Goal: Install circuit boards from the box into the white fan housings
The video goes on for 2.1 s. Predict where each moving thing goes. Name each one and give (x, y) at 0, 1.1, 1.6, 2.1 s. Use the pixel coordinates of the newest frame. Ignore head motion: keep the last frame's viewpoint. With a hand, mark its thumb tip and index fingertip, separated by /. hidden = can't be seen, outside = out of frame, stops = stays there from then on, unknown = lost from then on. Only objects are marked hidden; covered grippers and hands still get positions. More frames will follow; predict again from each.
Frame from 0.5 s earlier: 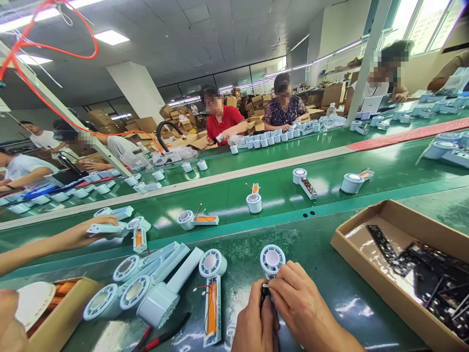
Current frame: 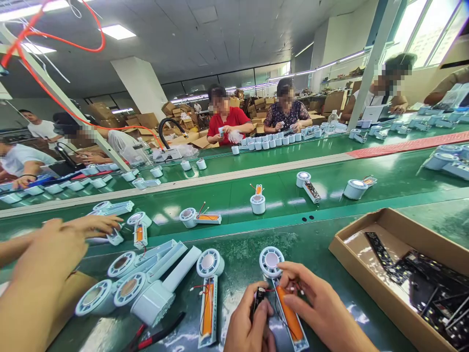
left hand: (268, 295)/(269, 287) (267, 289)/(270, 294) (264, 292)/(269, 298) unknown
right hand: (284, 292)/(275, 274) (283, 298)/(270, 293) (272, 287)/(269, 298) (271, 292)/(269, 305)

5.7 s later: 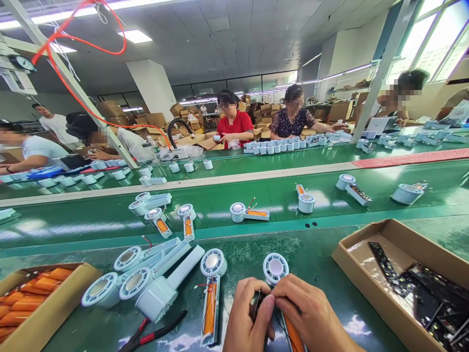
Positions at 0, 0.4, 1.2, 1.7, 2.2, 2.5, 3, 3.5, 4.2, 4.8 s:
white fan housing with orange battery: (281, 290) (281, 290) (281, 290) (281, 290) (281, 290) (293, 309) (299, 305) (290, 304) (282, 312) (282, 300)
black circuit board: (256, 304) hidden hidden hidden hidden (308, 268) (322, 296) (316, 300) (315, 305) (314, 309)
left hand: (271, 296)/(273, 297) (269, 288)/(272, 305) (262, 303)/(269, 280) (263, 303)/(271, 278) unknown
right hand: (277, 295)/(273, 306) (280, 297)/(275, 308) (276, 294)/(273, 307) (276, 296)/(275, 309) (284, 303)/(272, 307) (306, 268)/(300, 243) (315, 287)/(319, 284) (318, 303)/(316, 306) (325, 304)/(312, 297) (310, 314)/(303, 293)

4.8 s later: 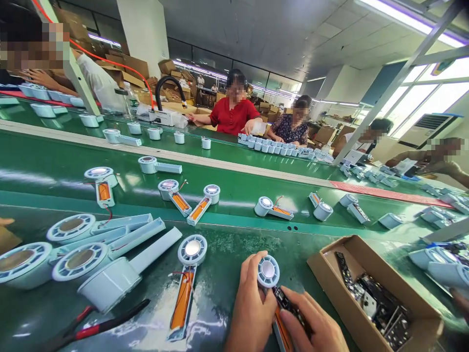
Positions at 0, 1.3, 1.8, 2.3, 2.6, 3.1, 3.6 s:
white fan housing with orange battery: (274, 298) (275, 292) (274, 290) (273, 294) (276, 290) (280, 290) (286, 293)
left hand: (264, 290)/(267, 254) (273, 286)/(258, 250) (275, 286)/(255, 252) (268, 287)/(257, 255) (271, 293)/(261, 255) (276, 289)/(270, 257) (281, 288)/(271, 256)
right hand: (285, 311)/(279, 290) (286, 312)/(278, 293) (285, 307)/(276, 303) (285, 307)/(278, 292) (284, 305)/(278, 289) (291, 312)/(283, 287) (301, 331)/(294, 325)

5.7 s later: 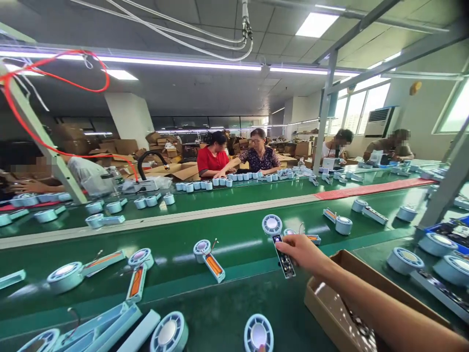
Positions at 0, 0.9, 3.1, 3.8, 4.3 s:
white fan housing with orange battery: (278, 243) (266, 239) (290, 240) stops
black circuit board: (284, 256) (267, 246) (291, 247) stops
right hand: (274, 245)/(279, 256) (262, 234)/(264, 233) outside outside outside

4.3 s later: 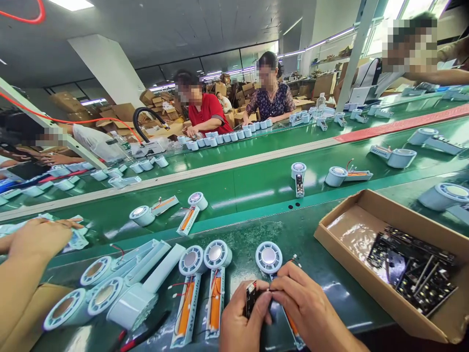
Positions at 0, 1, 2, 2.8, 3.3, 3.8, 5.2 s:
black circuit board: (250, 300) (261, 303) (255, 302) (251, 300) (252, 298) (254, 297) (266, 301)
left hand: (270, 290)/(268, 295) (268, 297)/(274, 288) (262, 294)/(264, 280) (263, 295)/(269, 303) unknown
right hand: (278, 289)/(271, 302) (273, 293)/(268, 302) (308, 286)/(301, 265) (272, 289)/(259, 294) (270, 292)/(263, 302) (271, 288)/(266, 296) (271, 286)/(271, 299)

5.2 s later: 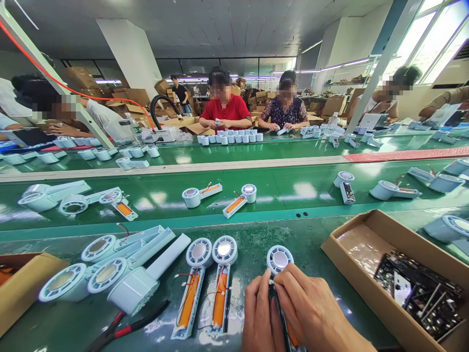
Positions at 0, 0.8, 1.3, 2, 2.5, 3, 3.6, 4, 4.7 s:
black circuit board: (272, 303) (264, 298) (260, 302) (263, 298) (269, 298) (274, 302) (272, 303) (273, 303) hidden
left hand: (267, 299)/(267, 273) (263, 295)/(264, 271) (268, 294)/(273, 285) (271, 293)/(268, 277) (269, 299)/(274, 275) (272, 302)/(278, 282) (270, 302)/(276, 278) (270, 303)/(276, 279) (272, 309)/(277, 281)
right hand: (281, 288)/(278, 301) (287, 275)/(283, 275) (285, 286)/(280, 293) (286, 285)/(283, 297) (290, 292)/(276, 300) (285, 291)/(275, 297) (290, 295)/(280, 295) (290, 291)/(282, 297) (287, 297)/(280, 306)

